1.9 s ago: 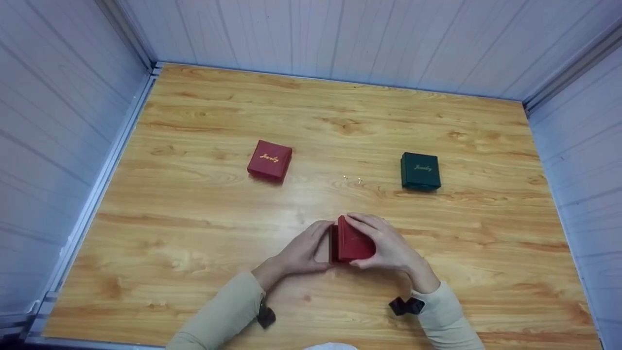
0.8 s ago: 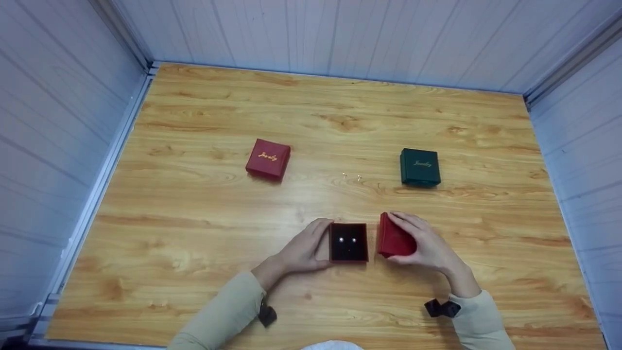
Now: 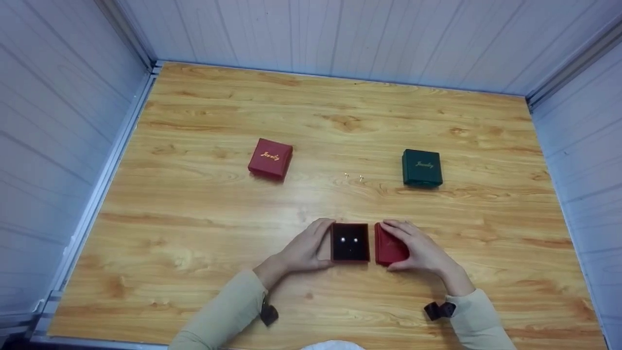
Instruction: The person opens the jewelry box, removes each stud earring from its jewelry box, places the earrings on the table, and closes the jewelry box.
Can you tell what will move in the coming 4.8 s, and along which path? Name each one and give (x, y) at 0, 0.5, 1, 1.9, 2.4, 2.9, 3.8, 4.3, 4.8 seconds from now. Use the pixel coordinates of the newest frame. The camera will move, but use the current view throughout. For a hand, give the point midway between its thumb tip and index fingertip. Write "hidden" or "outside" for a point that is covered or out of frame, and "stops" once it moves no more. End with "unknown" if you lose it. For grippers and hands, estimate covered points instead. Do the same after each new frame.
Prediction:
right hand: (382, 245) (381, 246) (378, 237) (364, 230) (358, 236) stops

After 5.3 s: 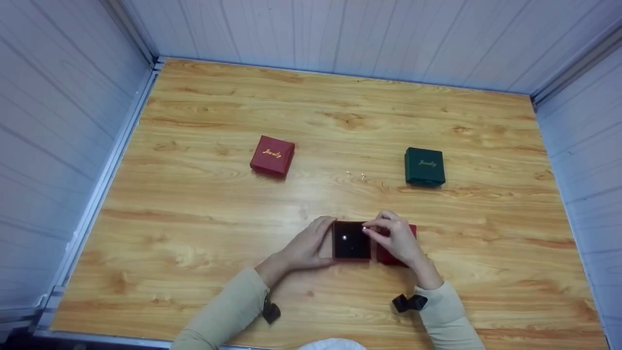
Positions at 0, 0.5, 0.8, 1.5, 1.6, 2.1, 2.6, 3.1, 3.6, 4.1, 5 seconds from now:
pearl stud earring: (364, 228) (367, 219) (367, 211) (363, 192) stops
right hand: (361, 228) (364, 217) (364, 209) (360, 191) (360, 189) (358, 186) (358, 185) (359, 185) (361, 184) (362, 189) (359, 208)

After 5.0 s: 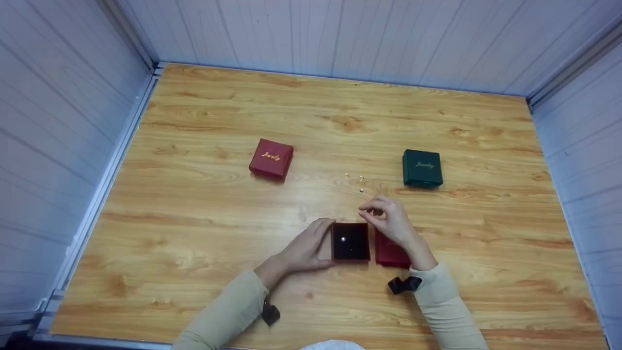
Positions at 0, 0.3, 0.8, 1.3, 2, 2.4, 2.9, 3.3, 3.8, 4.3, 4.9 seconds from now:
right hand: (357, 210) (356, 216) (352, 225) (348, 232) (341, 236) (339, 237) (339, 237) (339, 237) (339, 237) (340, 236) (342, 231)

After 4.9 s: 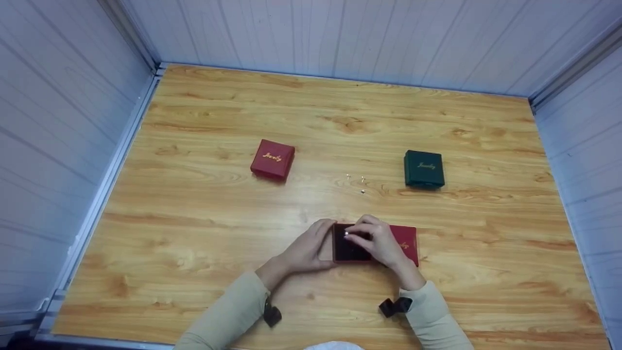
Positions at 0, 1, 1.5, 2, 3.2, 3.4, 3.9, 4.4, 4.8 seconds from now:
pearl stud earring: (346, 233) (349, 215) (348, 203) (347, 194) (347, 192) (347, 193) (344, 198) stops
right hand: (343, 232) (346, 214) (344, 202) (344, 192) (344, 188) (344, 188) (345, 187) (348, 183) (356, 189)

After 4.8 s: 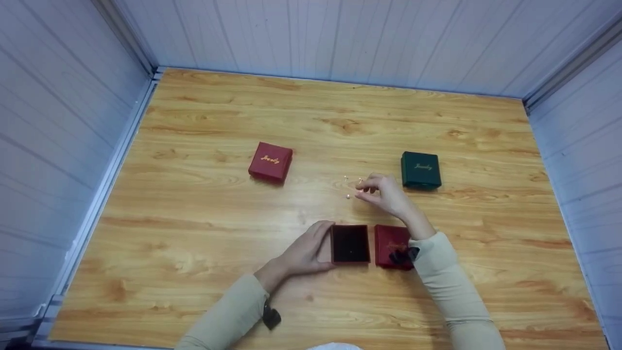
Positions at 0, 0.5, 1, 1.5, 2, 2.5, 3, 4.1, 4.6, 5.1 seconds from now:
red jewelry box lid: (394, 247) (394, 247) (394, 247) (394, 247) (394, 247) (394, 246) (394, 246) (390, 242) (384, 242) (374, 241)
right hand: (353, 191) (358, 206) (368, 223) (371, 233) (375, 240) (379, 245) (381, 246) (379, 241) (372, 242) (363, 241)

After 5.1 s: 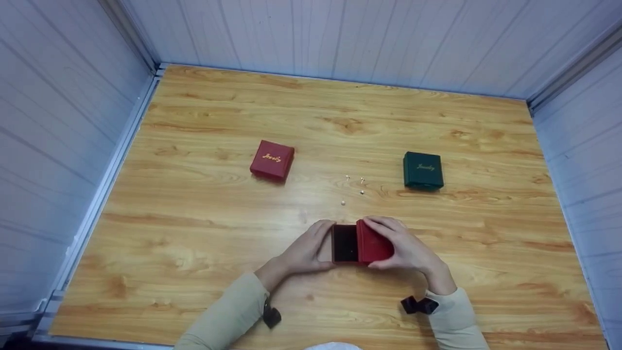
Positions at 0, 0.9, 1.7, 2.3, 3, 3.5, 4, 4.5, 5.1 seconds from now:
red jewelry box lid: (375, 241) (359, 241) (350, 242) (349, 243) (347, 243) (348, 244) (348, 243) (349, 243) (356, 239)
right hand: (364, 241) (347, 241) (339, 242) (337, 241) (335, 242) (335, 243) (335, 243) (337, 244) (346, 240)

